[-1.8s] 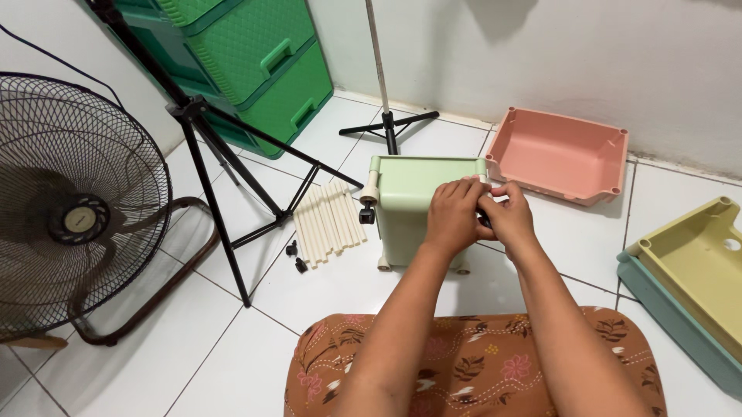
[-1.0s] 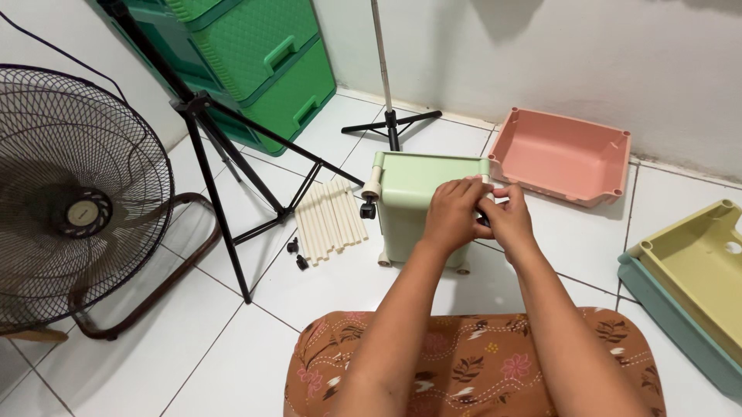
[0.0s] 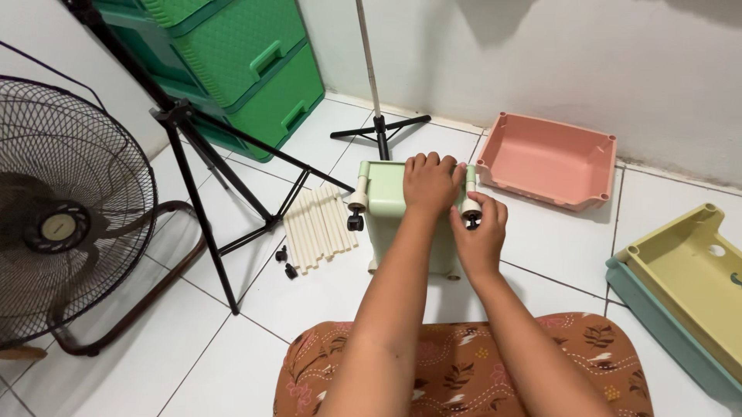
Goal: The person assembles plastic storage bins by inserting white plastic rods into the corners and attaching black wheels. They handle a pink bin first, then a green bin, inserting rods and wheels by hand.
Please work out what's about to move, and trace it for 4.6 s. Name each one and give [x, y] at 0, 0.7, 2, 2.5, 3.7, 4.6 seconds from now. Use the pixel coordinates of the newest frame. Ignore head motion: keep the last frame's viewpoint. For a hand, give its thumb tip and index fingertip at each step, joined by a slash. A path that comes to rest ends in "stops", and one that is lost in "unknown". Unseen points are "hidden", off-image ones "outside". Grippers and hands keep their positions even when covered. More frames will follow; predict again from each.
light green plastic bin: [400, 211] [401, 212] [404, 226] [404, 225] [411, 221] [412, 221]
black caster wheel: [472, 219] [482, 219] [489, 198] [491, 197] [503, 222] [496, 223]
left hand: [461, 166]/[451, 164] [461, 166]/[452, 169] [444, 164]/[436, 170] [444, 165]/[437, 170] [457, 166]/[447, 170] [488, 208]/[480, 194]
right hand: [455, 210]/[471, 195] [467, 201]/[475, 198] [462, 188]/[475, 186] [467, 191]/[476, 187] [490, 223]/[502, 214] [495, 211]/[495, 199]

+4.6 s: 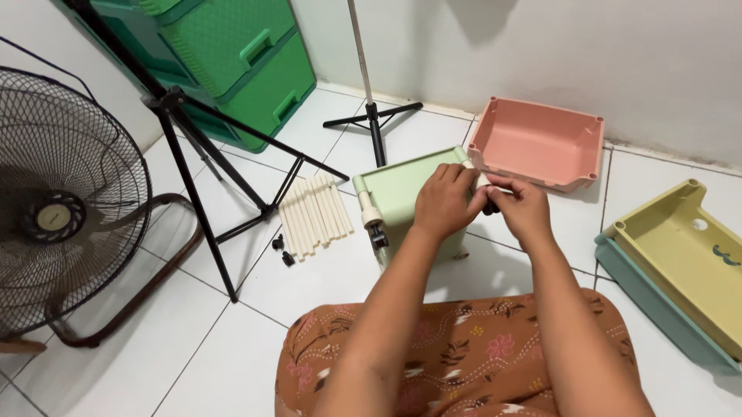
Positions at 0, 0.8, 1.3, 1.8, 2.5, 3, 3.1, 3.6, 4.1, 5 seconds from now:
left hand: [483, 189]/[474, 176] [480, 203]/[478, 182] [482, 202]/[481, 183] [482, 201]/[481, 184] [493, 221]/[477, 182] [488, 208]/[480, 175] [487, 209]/[482, 176] [479, 189]/[479, 174] [463, 153]/[452, 156] [462, 152]/[453, 163]
right hand: [489, 193]/[489, 181] [492, 202]/[487, 182] [494, 203]/[489, 185] [495, 203]/[491, 185] [498, 197]/[489, 184] [472, 199]/[487, 173] [481, 193]/[487, 174] [489, 179]/[488, 176] [471, 181]/[482, 182] [472, 183]/[479, 187]

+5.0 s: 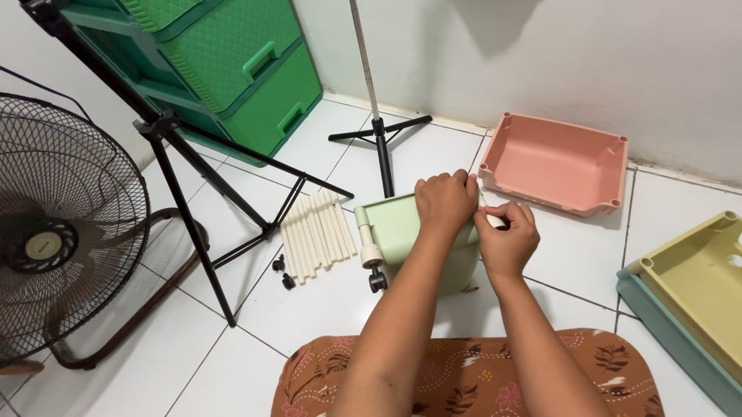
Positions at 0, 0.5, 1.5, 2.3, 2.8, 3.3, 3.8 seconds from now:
light green plastic bin: [408, 234] [414, 236] [471, 201] [481, 197] [446, 217] stops
black caster wheel: [503, 225] [512, 232] [398, 290] [415, 281] [410, 291] [405, 293] [401, 293]
left hand: [471, 176]/[461, 186] [490, 189]/[465, 190] [377, 205]/[387, 214] [435, 218]/[421, 194] [409, 198]/[392, 196] [404, 179]/[389, 173] [421, 182]/[399, 161]
right hand: [481, 210]/[488, 215] [494, 214]/[496, 218] [485, 180]/[534, 152] [429, 207]/[431, 188] [440, 218]/[441, 197] [493, 174]/[502, 167] [460, 183]/[487, 147]

